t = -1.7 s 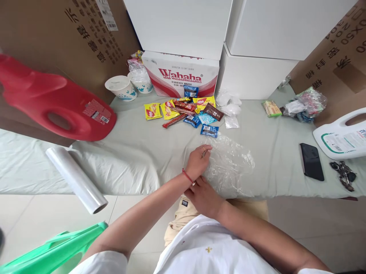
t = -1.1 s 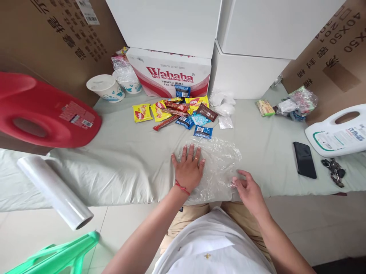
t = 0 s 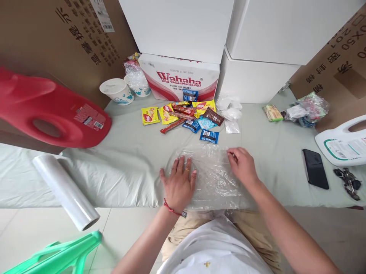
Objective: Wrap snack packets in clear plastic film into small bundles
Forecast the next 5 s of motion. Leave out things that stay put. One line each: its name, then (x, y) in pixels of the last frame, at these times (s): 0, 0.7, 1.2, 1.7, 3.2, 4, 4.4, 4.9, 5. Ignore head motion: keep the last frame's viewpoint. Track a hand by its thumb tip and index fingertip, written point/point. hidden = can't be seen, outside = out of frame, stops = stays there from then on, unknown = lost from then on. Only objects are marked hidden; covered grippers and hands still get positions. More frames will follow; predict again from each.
clear plastic film sheet: (213, 177) (201, 182) (210, 183) (207, 176) (207, 176) (206, 174) (204, 174) (206, 179) (206, 180)
blue snack packet: (209, 136) (207, 162) (204, 172) (208, 162) (200, 161) hidden hidden hidden hidden
blue snack packet: (192, 126) (192, 126) (192, 126) (192, 126) (209, 146) (204, 162) stops
left hand: (194, 170)/(192, 159) (191, 169)/(189, 156) (190, 165)/(188, 153) (190, 164)/(189, 152) unknown
right hand: (229, 153)/(225, 153) (206, 170)/(204, 155) (224, 147)/(223, 148) (211, 158)/(208, 149) (204, 152)/(205, 141) (203, 141)/(201, 132) (204, 145)/(204, 140) (215, 152)/(214, 155) (218, 158)/(216, 164)

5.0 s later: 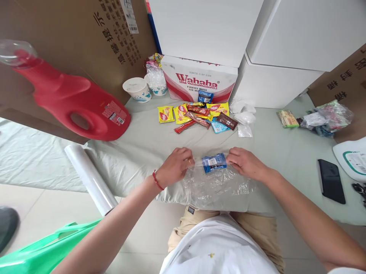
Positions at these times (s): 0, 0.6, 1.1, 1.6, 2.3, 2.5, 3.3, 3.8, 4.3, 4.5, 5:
clear plastic film sheet: (217, 181) (220, 184) (218, 180) (211, 160) (202, 156) (205, 156) (222, 163) stops
left hand: (186, 164)/(193, 168) (211, 170)/(219, 168) (208, 175)/(219, 172) (200, 163)/(209, 160) (179, 152)/(173, 149) (199, 162)/(203, 153) (210, 159)/(216, 154) stops
right hand: (230, 161)/(228, 166) (236, 171)/(227, 175) (233, 192)/(226, 193) (220, 154)/(218, 157) (218, 154)/(217, 158) (218, 154)/(216, 159) (243, 167)/(243, 165) (247, 164)/(244, 164) (238, 167)/(236, 168) (251, 162)/(250, 165) (247, 160)/(243, 162)

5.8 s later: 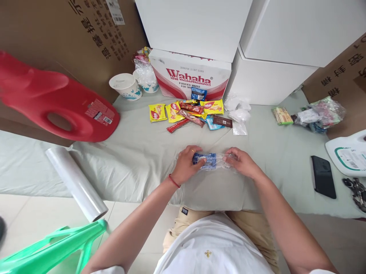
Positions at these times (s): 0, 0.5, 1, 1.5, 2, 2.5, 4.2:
clear plastic film sheet: (212, 161) (212, 160) (199, 161) (195, 164) (199, 159) (199, 157) (224, 179)
blue snack packet: (205, 161) (206, 160) (199, 160) (196, 161) (200, 157) (199, 158) (224, 182)
left hand: (204, 159)/(203, 150) (205, 161)/(194, 159) (202, 159)/(195, 161) (191, 176)/(182, 183) (189, 155)/(192, 155) (196, 153)/(194, 152) (221, 166)/(223, 166)
right hand: (223, 158)/(225, 158) (222, 156)/(225, 154) (202, 157)/(200, 159) (190, 175)/(191, 156) (187, 178)/(194, 154) (202, 156)/(201, 153) (237, 174)/(236, 177)

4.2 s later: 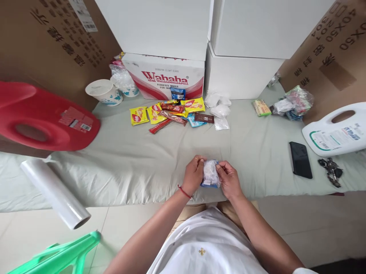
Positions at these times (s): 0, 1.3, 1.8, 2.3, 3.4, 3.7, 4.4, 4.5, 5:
clear plastic film sheet: (210, 174) (264, 91) (264, 91) hidden hidden hidden hidden hidden hidden
blue snack packet: (210, 176) (264, 91) (264, 91) hidden hidden hidden hidden hidden hidden
white paper cup with blue pattern: (104, 92) (104, 92) (104, 92) (104, 92) (175, 142) (189, 148) (191, 147) (194, 149) (269, 118)
small clear plastic bag: hidden hidden hidden hidden (175, 145) (185, 156) (217, 99) stops
film-wrapped bundle of colorful snacks: (299, 100) hidden (279, 82) hidden hidden hidden hidden hidden hidden
left hand: (204, 160)/(206, 161) (158, 186)/(163, 181) unknown

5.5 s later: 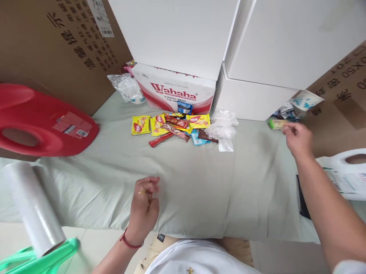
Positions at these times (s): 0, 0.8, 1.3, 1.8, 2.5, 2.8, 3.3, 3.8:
white paper cup with blue pattern: (135, 94) (135, 93) (123, 101) (182, 179) (196, 187) (199, 191) (199, 186) (214, 193)
crumpled clear plastic bag: (125, 84) (122, 72) (113, 81) (195, 184) (193, 191) (197, 196) (263, 134) (243, 132)
left hand: (155, 197)/(155, 192) (143, 101)/(134, 88) (126, 114)/(128, 113) (178, 204)/(182, 207) (185, 207)/(186, 209) (185, 209)/(195, 202) (183, 206)/(197, 203) (198, 206)/(209, 207)
right hand: (288, 127)/(285, 125) (259, 169)/(258, 167) (260, 169)/(258, 167) (200, 185)/(186, 185) (198, 192)/(192, 184) (206, 196)/(196, 190) (257, 135)/(269, 133) (256, 168)/(259, 151)

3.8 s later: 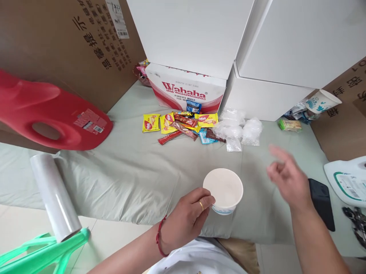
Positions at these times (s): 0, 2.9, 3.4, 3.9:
pink basket of snacks: (142, 73) hidden (124, 99) (186, 105)

